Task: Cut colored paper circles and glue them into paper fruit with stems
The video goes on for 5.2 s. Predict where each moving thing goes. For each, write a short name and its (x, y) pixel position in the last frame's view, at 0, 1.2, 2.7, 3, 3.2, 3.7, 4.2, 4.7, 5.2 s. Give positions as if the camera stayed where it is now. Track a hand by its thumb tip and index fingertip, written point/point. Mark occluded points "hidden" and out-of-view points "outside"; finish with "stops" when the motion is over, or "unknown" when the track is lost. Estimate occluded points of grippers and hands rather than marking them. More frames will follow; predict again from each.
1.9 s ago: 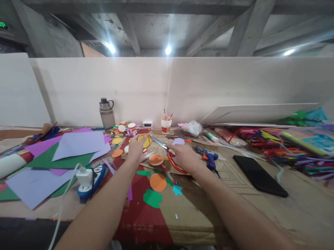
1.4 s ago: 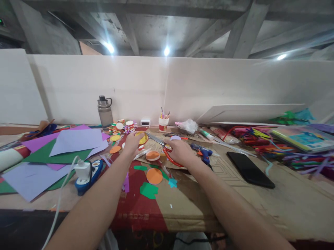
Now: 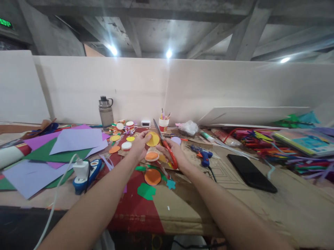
scissors with red and yellow handles: (165, 144) (171, 140) (177, 136) (176, 136) (176, 137) (169, 143) (162, 149) stops
yellow paper disc with red rim: (152, 139) (154, 137) (146, 132) (147, 132) (146, 132) (143, 130) (139, 128) stops
left hand: (153, 135)/(150, 132) (155, 139)/(152, 135) (147, 133)/(146, 131) (148, 132)/(144, 130) (148, 131)/(143, 130) (144, 130)/(139, 129) (142, 130)/(141, 123) (142, 130)/(140, 123) (144, 129)/(143, 125)
right hand: (156, 146)/(159, 145) (163, 140)/(166, 141) (177, 130)/(172, 137) unknown

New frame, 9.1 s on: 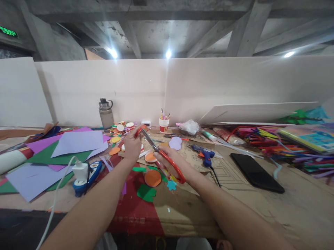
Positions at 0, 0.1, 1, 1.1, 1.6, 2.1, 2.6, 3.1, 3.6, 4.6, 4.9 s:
scissors with red and yellow handles: (159, 152) (159, 152) (160, 153) (160, 152) (165, 150) (168, 148) (168, 147) (168, 148) (168, 148) (167, 152) (167, 151)
yellow paper disc with red rim: (138, 131) (138, 131) (139, 132) (139, 131) (142, 134) (141, 135) (140, 136) (139, 137) stops
left hand: (141, 133)/(143, 124) (141, 133)/(143, 124) (142, 133)/(144, 124) (142, 134)/(144, 124) (144, 132)/(142, 129) (144, 134)/(144, 130) (142, 133)/(141, 130) stops

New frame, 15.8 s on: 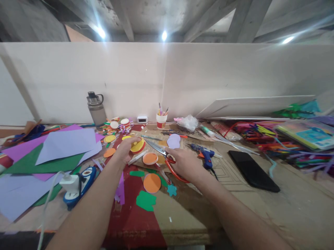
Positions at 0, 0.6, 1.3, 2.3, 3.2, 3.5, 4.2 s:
scissors with red and yellow handles: (166, 155) (171, 152) (167, 161) (173, 181) stops
yellow paper disc with red rim: (137, 145) (140, 144) (142, 144) (138, 142) hidden hidden (144, 149)
orange paper disc with white rim: (150, 158) (150, 158) (150, 158) (146, 154) (153, 146) (154, 141) (149, 148)
left hand: (141, 140)/(140, 138) (144, 137)/(143, 134) (142, 137)/(141, 137) (136, 136)/(135, 137) (148, 137)/(149, 137) (148, 136)/(152, 134) (138, 133)/(156, 137)
right hand: (172, 159)/(165, 149) (172, 154)/(167, 148) (170, 160)/(170, 154) (151, 159)/(149, 158) (160, 141)/(158, 139) (160, 141)/(159, 135) (140, 161)/(144, 135)

